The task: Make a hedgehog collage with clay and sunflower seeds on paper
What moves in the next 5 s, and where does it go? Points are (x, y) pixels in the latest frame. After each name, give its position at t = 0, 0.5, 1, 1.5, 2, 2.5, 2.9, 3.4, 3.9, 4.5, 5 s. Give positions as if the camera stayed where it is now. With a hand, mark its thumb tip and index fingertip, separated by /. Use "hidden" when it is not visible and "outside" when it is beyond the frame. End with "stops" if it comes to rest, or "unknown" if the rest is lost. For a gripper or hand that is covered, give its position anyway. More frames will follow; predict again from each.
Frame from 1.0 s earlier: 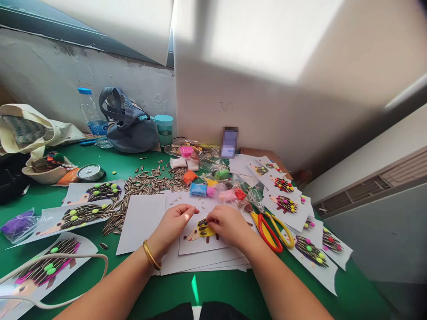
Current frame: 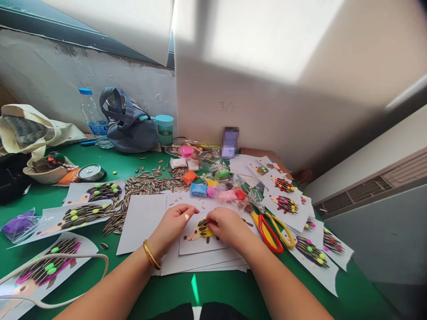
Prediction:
handful of sunflower seeds: hidden hidden (189, 216) (190, 219) (198, 223) hidden hidden hidden hidden hidden hidden
striped sunflower seed: hidden hidden hidden (201, 213) (201, 217) (195, 221) (196, 216) (194, 213) (195, 214) (195, 215) (199, 214)
left hand: (196, 208)/(199, 213) (196, 208)/(200, 214) (186, 201)/(195, 203) (193, 206)/(201, 206) (203, 213)/(195, 228) (195, 226)/(190, 228) (196, 219)/(195, 223) (195, 216)/(196, 223) (194, 217)/(192, 225) (192, 219)/(192, 228) (198, 211)/(193, 224)
right hand: (210, 224)/(208, 225) (210, 224)/(205, 226) (213, 212)/(209, 213) (206, 214)/(201, 213) (204, 217)/(201, 219) (198, 223)/(195, 226) (198, 217)/(196, 218) (199, 216)/(194, 214) (199, 216)/(197, 218) (199, 217)/(199, 224) (201, 216)/(195, 218)

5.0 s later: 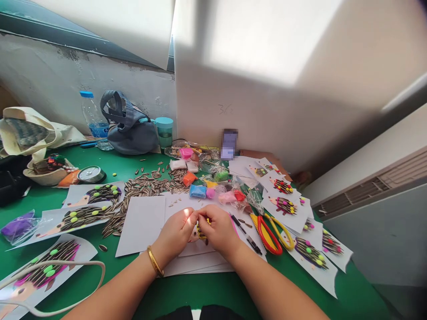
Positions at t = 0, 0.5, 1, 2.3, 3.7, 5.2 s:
striped sunflower seed: (198, 215) (198, 212) (211, 206) (206, 229) (210, 219) (211, 219)
left hand: (198, 213)/(193, 226) (196, 214)/(194, 225) (192, 207)/(191, 219) (192, 206)/(190, 218) (183, 198)/(185, 201) (174, 216)/(167, 218)
right hand: (201, 217)/(195, 220) (199, 215)/(198, 215) (213, 208)/(211, 206) (212, 229)/(207, 230) (214, 220)/(209, 221) (213, 219)/(212, 223)

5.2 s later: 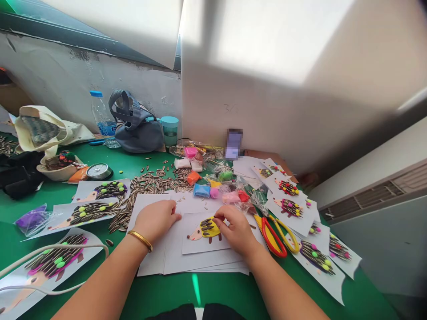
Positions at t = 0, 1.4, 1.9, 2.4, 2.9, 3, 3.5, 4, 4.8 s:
striped sunflower seed: (214, 219) (216, 230) (215, 231) (212, 231) hidden hidden hidden hidden hidden
left hand: (178, 214)/(171, 216) (191, 219)/(195, 213) (191, 219)/(195, 213) (191, 219)/(195, 214) (192, 219)/(195, 213) (191, 219)/(195, 213) (193, 209)/(195, 206) (193, 202)/(209, 210) (212, 224)/(206, 230)
right hand: (216, 219)/(216, 223) (222, 231)/(216, 233) (221, 232)/(216, 232) (216, 231)/(212, 236) (214, 232)/(211, 239) (214, 232)/(211, 238) (216, 227)/(211, 229) (213, 222)/(206, 213) (210, 229)/(210, 231)

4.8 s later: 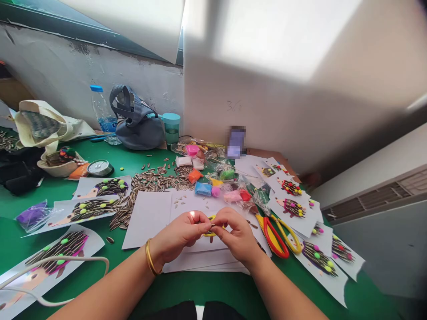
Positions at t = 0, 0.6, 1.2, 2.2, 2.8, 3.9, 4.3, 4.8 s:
striped sunflower seed: (212, 227) (220, 230) (215, 236) (214, 234) hidden hidden hidden hidden
striped sunflower seed: hidden hidden hidden hidden (217, 224) (212, 230) (210, 232) (209, 232)
left hand: (214, 223)/(207, 229) (195, 210)/(194, 215) (194, 213)/(195, 215) (195, 211)/(196, 214) (212, 228)/(213, 228) (190, 210)/(191, 213) stops
right hand: (212, 228)/(212, 230) (227, 230)/(220, 232) (222, 235)/(218, 238) (218, 234)/(220, 239) (219, 227)/(217, 230) (218, 231)/(216, 234) (214, 231)/(214, 236) (214, 232)/(212, 235)

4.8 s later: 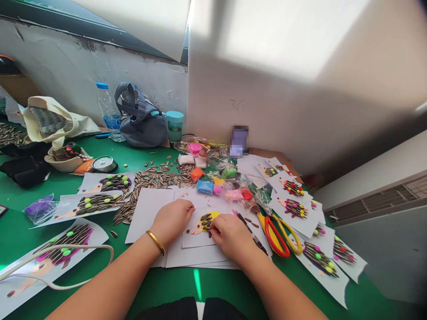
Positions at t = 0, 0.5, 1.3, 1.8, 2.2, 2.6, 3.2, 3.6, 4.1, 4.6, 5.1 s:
striped sunflower seed: hidden hidden hidden (210, 222) (212, 223) (219, 221) (215, 229) (215, 229) hidden hidden hidden
left hand: (193, 208)/(193, 211) (193, 206)/(194, 208) (214, 214)/(216, 212) (215, 218)/(209, 225) (214, 221)/(208, 228) (209, 214)/(207, 222) (201, 206)/(203, 213) (202, 206)/(203, 211) (208, 218)/(213, 211) (202, 209)/(207, 210) (196, 215)/(201, 212)
right hand: (215, 229)/(213, 232) (218, 229)/(215, 230) (210, 225)/(204, 222) (214, 223)/(210, 225) (216, 225)/(211, 226) (223, 222)/(221, 224) (222, 229)/(220, 232) (221, 229)/(219, 232) (220, 218)/(213, 215) (221, 213)/(220, 215) (217, 211)/(216, 215)

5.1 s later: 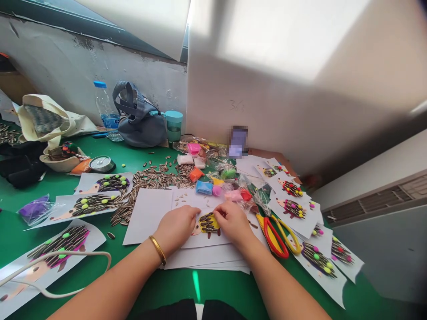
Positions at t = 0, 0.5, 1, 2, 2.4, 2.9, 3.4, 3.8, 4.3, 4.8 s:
handful of sunflower seeds: hidden hidden hidden (197, 213) (185, 208) stops
left hand: (194, 216)/(200, 213) (195, 216)/(201, 213) (194, 216)/(200, 213) (192, 196)/(206, 201) (187, 195)/(193, 197) (190, 198)/(193, 198) stops
right hand: (216, 212)/(215, 215) (214, 213)/(213, 218) (216, 214)/(209, 213) (210, 217)/(203, 213) (219, 215)/(213, 212) (213, 219)/(206, 212) (213, 220)/(206, 215) (213, 220)/(207, 215) (219, 215)/(216, 216) (217, 216)/(216, 217)

